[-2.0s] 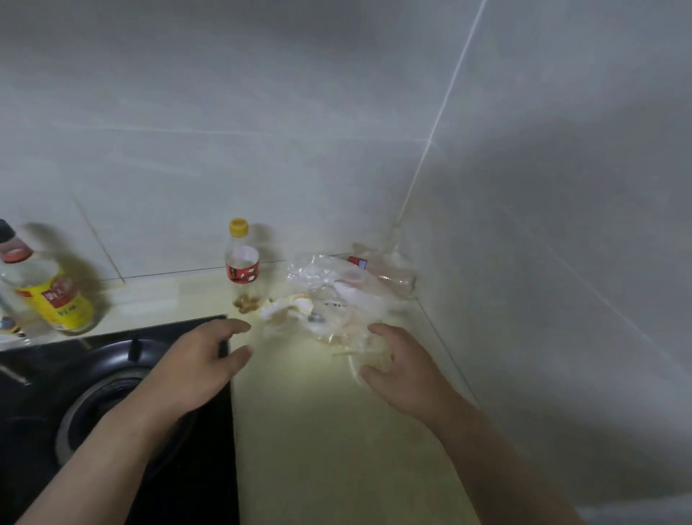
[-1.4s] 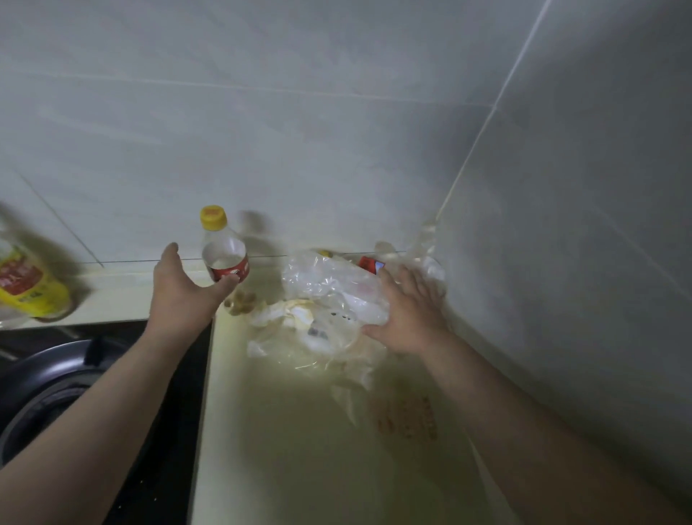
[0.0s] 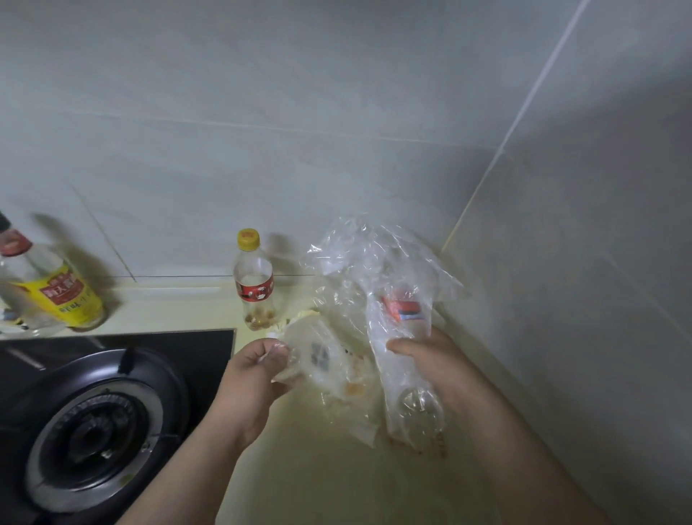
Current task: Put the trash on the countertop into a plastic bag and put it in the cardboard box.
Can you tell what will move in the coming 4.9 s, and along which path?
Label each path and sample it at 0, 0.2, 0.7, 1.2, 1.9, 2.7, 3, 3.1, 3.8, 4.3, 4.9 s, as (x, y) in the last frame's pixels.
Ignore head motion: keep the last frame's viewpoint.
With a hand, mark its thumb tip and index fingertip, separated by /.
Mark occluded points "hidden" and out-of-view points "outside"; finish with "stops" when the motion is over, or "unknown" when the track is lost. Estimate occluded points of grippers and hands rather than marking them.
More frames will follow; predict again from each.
clear plastic bag with red-labelled bottle: (396, 312) (396, 314) (369, 343) (378, 352) (369, 382) outside hidden hidden hidden hidden hidden
crumpled stained plastic bag: (331, 368) (309, 384) (307, 388) (319, 384) (243, 431) hidden hidden hidden hidden hidden hidden
left hand: (286, 349)/(293, 356) (270, 351)/(275, 359) (284, 369)/(270, 379) (293, 377)/(287, 370) (199, 402)/(191, 382) outside unknown
right hand: (387, 345)/(391, 340) (387, 352)/(392, 345) (360, 384)/(365, 377) (368, 395)/(374, 376) (348, 437)/(372, 380) outside unknown

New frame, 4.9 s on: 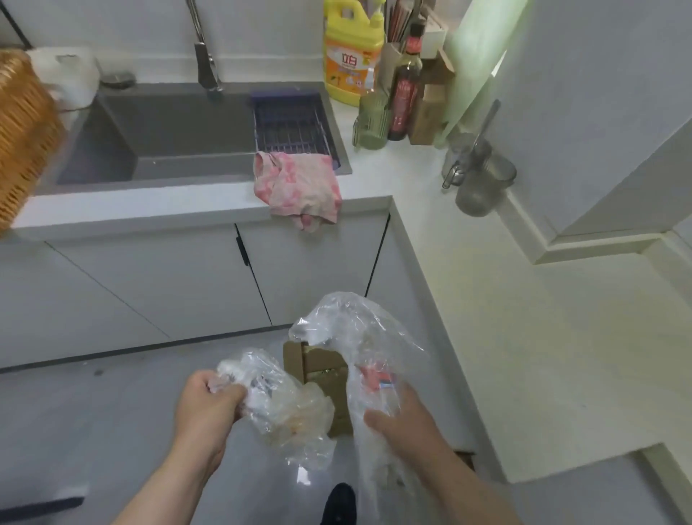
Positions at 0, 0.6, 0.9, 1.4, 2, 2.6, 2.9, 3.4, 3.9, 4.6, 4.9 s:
clear plastic bag with red-labelled bottle: (370, 377) (347, 368) (345, 366) (345, 363) (341, 369) (341, 369) (341, 369) hidden hidden hidden hidden
crumpled stained plastic bag: (279, 405) (313, 384) (322, 380) (322, 374) (311, 356) (311, 356) (311, 356) hidden hidden hidden hidden
left hand: (241, 399)/(223, 391) (298, 370)/(295, 364) (313, 362)/(309, 355) (325, 359)/(317, 351) (310, 326)/(312, 319) (328, 255)/(342, 234) (465, 288)/(499, 242) unknown
right hand: (370, 415)/(376, 379) (340, 385)/(352, 370) (339, 380)/(348, 370) (337, 377)/(349, 367) (330, 333)/(332, 329) (390, 269)/(404, 247) (604, 373)/(625, 312) unknown

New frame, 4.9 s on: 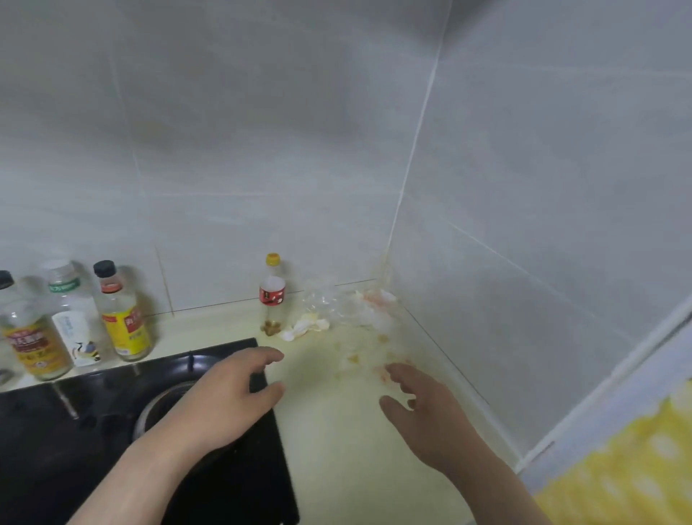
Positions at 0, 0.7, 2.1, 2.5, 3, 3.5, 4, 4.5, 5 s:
yellow-stained white tissue: (305, 326) (305, 326) (305, 326) (321, 324) (319, 329) (321, 326) (329, 337) (253, 447) hidden
clear empty plastic bag: (344, 306) (344, 306) (344, 306) (344, 306) (337, 307) (346, 304) (347, 316) (294, 389) hidden
left hand: (285, 387)/(286, 354) (342, 339)/(330, 328) (318, 316)/(301, 312) (320, 324)/(307, 316) (316, 330)/(307, 320) (310, 321)/(315, 312) (314, 339)/(328, 320) (240, 460)/(247, 434) unknown
right hand: (382, 395)/(383, 361) (399, 364)/(394, 363) (390, 314)/(392, 318) (362, 300)/(364, 303) (352, 313)/(358, 305) (367, 303)/(370, 304) (370, 309)/(368, 303) (323, 374)/(308, 352) unknown

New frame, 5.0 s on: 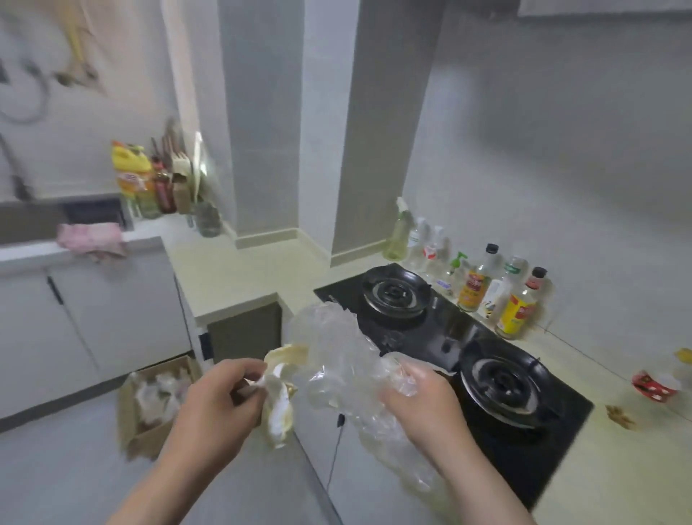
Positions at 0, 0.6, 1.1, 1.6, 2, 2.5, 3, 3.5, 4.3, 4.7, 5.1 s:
yellow-stained white tissue: (278, 394) (42, 411) (22, 341) (44, 337) (115, 373) (157, 406) (164, 411) (164, 411) (164, 411) hidden hidden
clear empty plastic bag: (351, 379) (147, 367) (114, 310) (130, 323) (163, 358) (183, 395) (191, 404) (191, 404) (191, 404) hidden hidden
left hand: (263, 396)/(272, 379) outside/(0, 381) outside (13, 308)/(17, 293) (90, 343)/(95, 333) (146, 384)/(149, 382) (116, 344)/(119, 343) (70, 280)/(82, 276) (75, 280)/(105, 271) (148, 356)/(185, 345) (325, 403)/(340, 398)
right hand: (378, 388)/(377, 376) (158, 353)/(147, 351) (117, 283)/(105, 279) (116, 293)/(117, 295) (148, 328)/(152, 334) (161, 374)/(169, 375) (135, 340)/(143, 338) (102, 275)/(112, 271) (112, 325)/(145, 308) (161, 520)/(219, 489) outside

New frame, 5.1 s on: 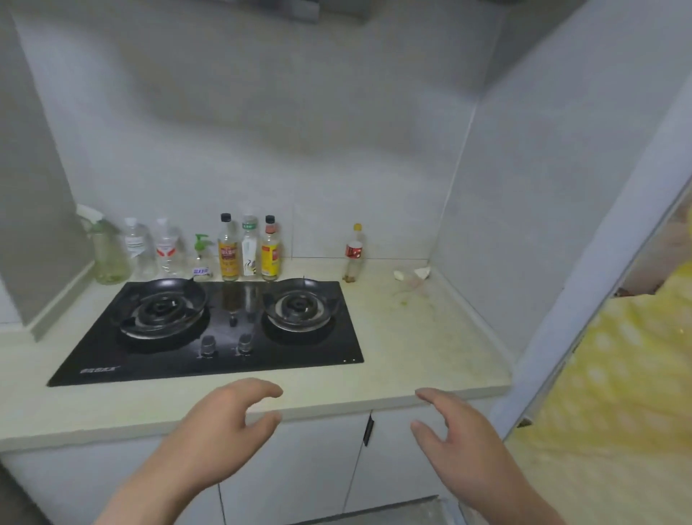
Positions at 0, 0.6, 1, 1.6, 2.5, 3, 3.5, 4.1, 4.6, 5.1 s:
cola bottle with yellow cap: (354, 253) (354, 253) (354, 253) (354, 253) (360, 250) (369, 248) (372, 246) (371, 242) (370, 249) (368, 280)
orange-printed plastic wrapper with tissue scraps: (412, 279) (412, 279) (412, 279) (412, 279) (410, 278) (402, 278) (415, 279) (417, 274) (417, 272) (413, 298)
left hand: (281, 408)/(288, 390) (386, 303)/(390, 291) (419, 280)/(419, 270) (384, 255)/(379, 241) (369, 262)/(362, 256) (377, 259)/(370, 255) (380, 257)/(372, 251) (379, 256)/(371, 250) (379, 267)/(370, 256) (378, 300)/(366, 287)
right hand: (414, 415)/(414, 382) (455, 321)/(455, 303) (471, 288)/(467, 276) (435, 276)/(435, 270) (414, 275)/(417, 281) (400, 277)/(402, 276) (418, 274)/(418, 273) (422, 266)/(424, 268) (419, 263)/(425, 268) (411, 287)/(418, 288)

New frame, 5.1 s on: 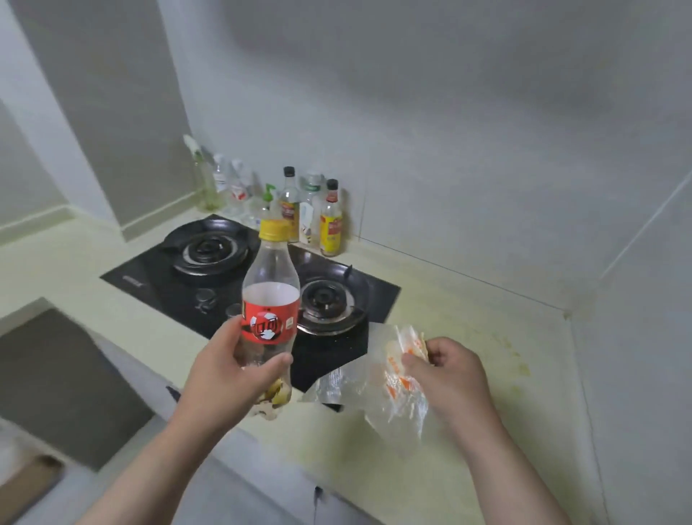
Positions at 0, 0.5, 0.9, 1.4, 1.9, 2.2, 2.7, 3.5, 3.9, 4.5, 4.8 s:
cola bottle with yellow cap: (270, 318) outside outside outside outside outside outside outside stops
orange-printed plastic wrapper with tissue scraps: (394, 379) (113, 408) outside outside outside outside outside outside stops
left hand: (289, 357)/(275, 327) outside outside outside outside outside outside outside outside outside outside
right hand: (404, 358)/(413, 366) (122, 379)/(129, 386) outside outside outside outside outside outside outside outside outside

